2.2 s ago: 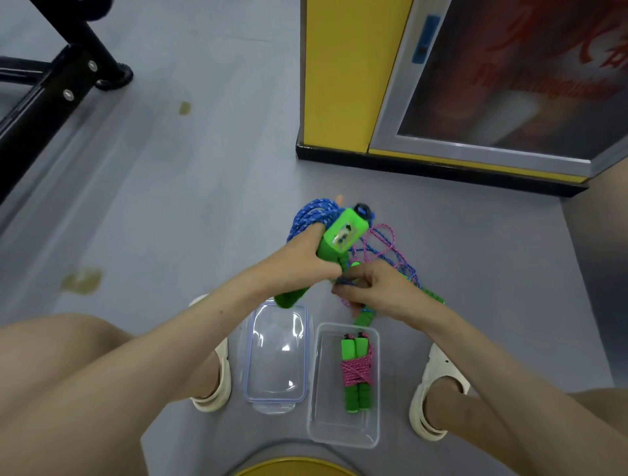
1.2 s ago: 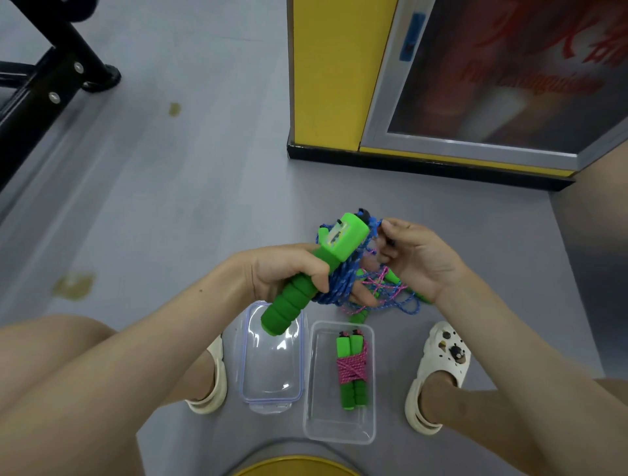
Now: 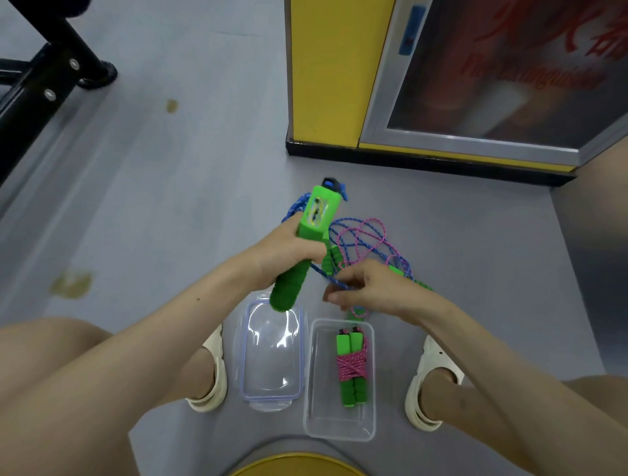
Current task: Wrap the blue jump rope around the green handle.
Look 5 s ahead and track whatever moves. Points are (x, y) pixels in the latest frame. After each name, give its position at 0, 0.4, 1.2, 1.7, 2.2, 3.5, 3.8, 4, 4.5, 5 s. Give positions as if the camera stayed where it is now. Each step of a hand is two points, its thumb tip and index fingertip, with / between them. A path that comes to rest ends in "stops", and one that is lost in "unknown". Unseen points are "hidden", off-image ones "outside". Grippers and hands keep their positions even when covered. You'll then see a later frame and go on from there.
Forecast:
blue jump rope with green handles: (310, 239) (314, 269) (334, 269) (315, 231) (313, 268) (315, 247) (308, 250) (315, 265) (344, 240) (336, 223)
left hand: (326, 259)/(328, 236) (320, 300)/(319, 280) (348, 299)/(369, 277) (329, 252)/(333, 218) (315, 294)/(333, 284) (316, 273)/(312, 263) (314, 281)/(310, 265) (318, 292)/(337, 292) (358, 260)/(402, 240) (356, 233)/(368, 200)
right hand: (328, 296)/(323, 297) (349, 263)/(343, 260) (344, 258)/(330, 261) (332, 278)/(332, 293) (365, 239)/(358, 245) (343, 281)/(341, 285) (364, 248)/(357, 251) (370, 235)/(369, 232) (365, 252)/(359, 256) (340, 260)/(342, 274)

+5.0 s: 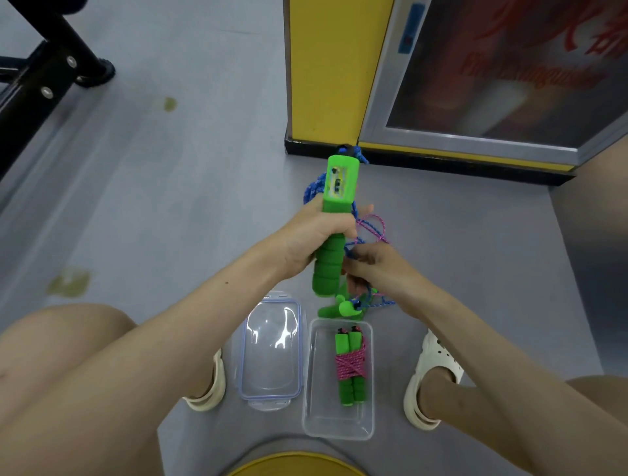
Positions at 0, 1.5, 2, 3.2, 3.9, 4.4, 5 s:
blue jump rope with green handles: (335, 222) (296, 203) (289, 236) (330, 246) (333, 247) (341, 284) (364, 273)
left hand: (354, 233)/(367, 199) (299, 193)/(333, 163) (286, 227)/(292, 204) (343, 260)/(356, 247) (291, 248)/(286, 250) (303, 238)/(302, 241) (365, 249)/(373, 254)
right hand: (338, 259)/(340, 274) (328, 261)/(328, 282) (340, 281)/(338, 275) (337, 257)/(350, 242) (413, 213)/(429, 216) (398, 219)/(394, 241) (371, 234)/(376, 221)

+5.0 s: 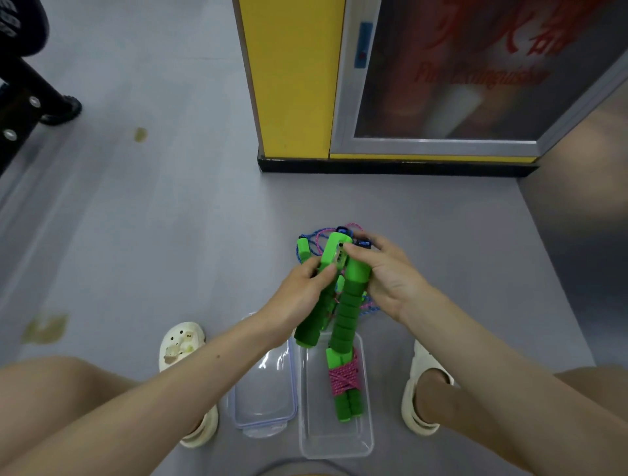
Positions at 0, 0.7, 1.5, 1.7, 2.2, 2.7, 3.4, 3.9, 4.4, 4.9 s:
blue jump rope with green handles: (339, 287) (344, 293) (339, 300) (340, 291) (339, 292) (323, 286) (288, 252) (300, 278) (312, 277) (306, 270)
left hand: (336, 263)/(345, 267) (341, 260)/(350, 264) (328, 251)/(339, 260) (343, 259)/(348, 260) (355, 296)/(356, 294) (339, 312)/(343, 305) (300, 273)/(313, 267) (315, 300)/(321, 292) (326, 301)/(334, 296) (314, 281)/(331, 283)
right hand: (341, 248)/(346, 233) (341, 246)/(346, 233) (325, 261)/(333, 241) (336, 246)/(342, 232) (337, 247)/(342, 230) (399, 209)/(361, 218) (343, 231)/(348, 240) (339, 271)/(350, 288) (342, 240)/(353, 218) (330, 254)/(329, 258)

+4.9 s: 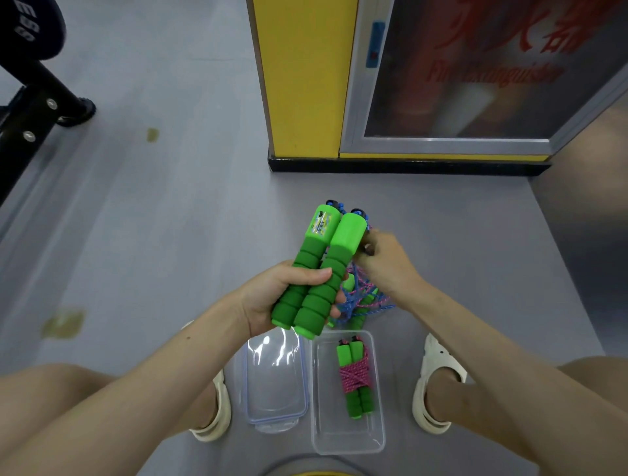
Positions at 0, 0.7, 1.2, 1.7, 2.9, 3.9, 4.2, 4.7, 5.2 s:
blue jump rope with green handles: (322, 267) (310, 252) (301, 239) (299, 242) (343, 242) (336, 259) (319, 251) (320, 239) (330, 239)
left hand: (331, 277)/(347, 279) (325, 260)/(338, 260) (317, 242)/(331, 243) (322, 254)/(320, 245) (357, 269)/(333, 232) (350, 276)/(352, 273) (329, 269)/(328, 261) (315, 265)/(301, 262) (289, 260)/(301, 241)
right hand: (345, 252)/(344, 256) (347, 237)/(343, 249) (363, 228)/(365, 227) (331, 253)/(323, 245) (343, 230)/(355, 260) (350, 225)/(349, 261) (348, 227)/(356, 267) (334, 266)/(338, 271) (330, 254)/(326, 267)

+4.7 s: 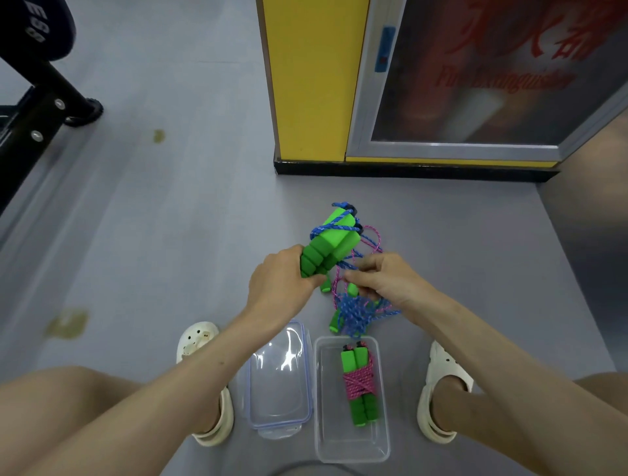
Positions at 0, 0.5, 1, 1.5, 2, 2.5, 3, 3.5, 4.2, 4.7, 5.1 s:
blue jump rope with green handles: (328, 245) (338, 246) (355, 246) (343, 258) (333, 248) (335, 245) (349, 248) (338, 265) (321, 257) (284, 251) (275, 249)
left hand: (323, 272)/(309, 268) (297, 266)/(309, 247) (360, 270)/(335, 238) (356, 282)/(356, 270) (333, 278)/(325, 255) (296, 293)/(308, 253) (338, 280)/(337, 238) (339, 250)/(337, 252) (334, 274)/(330, 253) (304, 257)/(297, 244) (293, 253)/(279, 240)
right hand: (342, 273)/(346, 278) (338, 261)/(334, 274) (367, 230)/(358, 254) (373, 227)/(355, 255) (348, 255)/(348, 278) (344, 262)/(337, 279) (350, 237)/(356, 267) (349, 248)/(353, 271) (335, 276)/(343, 287) (376, 274)/(369, 266) (427, 264)/(425, 254)

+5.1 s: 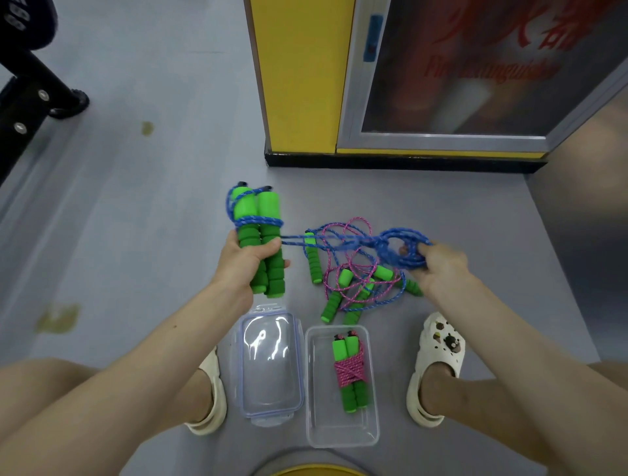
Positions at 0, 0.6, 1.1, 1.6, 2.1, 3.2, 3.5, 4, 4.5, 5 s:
blue jump rope with green handles: (263, 238) (201, 234) (318, 244) (319, 248) (326, 242) (327, 248) (319, 241) (329, 240) (344, 239) (330, 243)
left hand: (280, 242)/(267, 230) (224, 234)/(203, 226) (331, 259)/(333, 241) (333, 269)/(328, 244) (307, 259)/(303, 231) (334, 273)/(332, 263) (325, 270)/(313, 255) (309, 256)/(304, 234) (346, 275)/(335, 223) (338, 261)/(337, 254)
right hand: (414, 252)/(411, 242) (473, 247)/(474, 226) (358, 250)/(348, 234) (344, 257)/(336, 276) (334, 264)/(331, 286) (344, 236)/(340, 268) (333, 263)/(334, 279) (337, 259)/(332, 276) (342, 228)/(343, 256) (343, 230)/(329, 260)

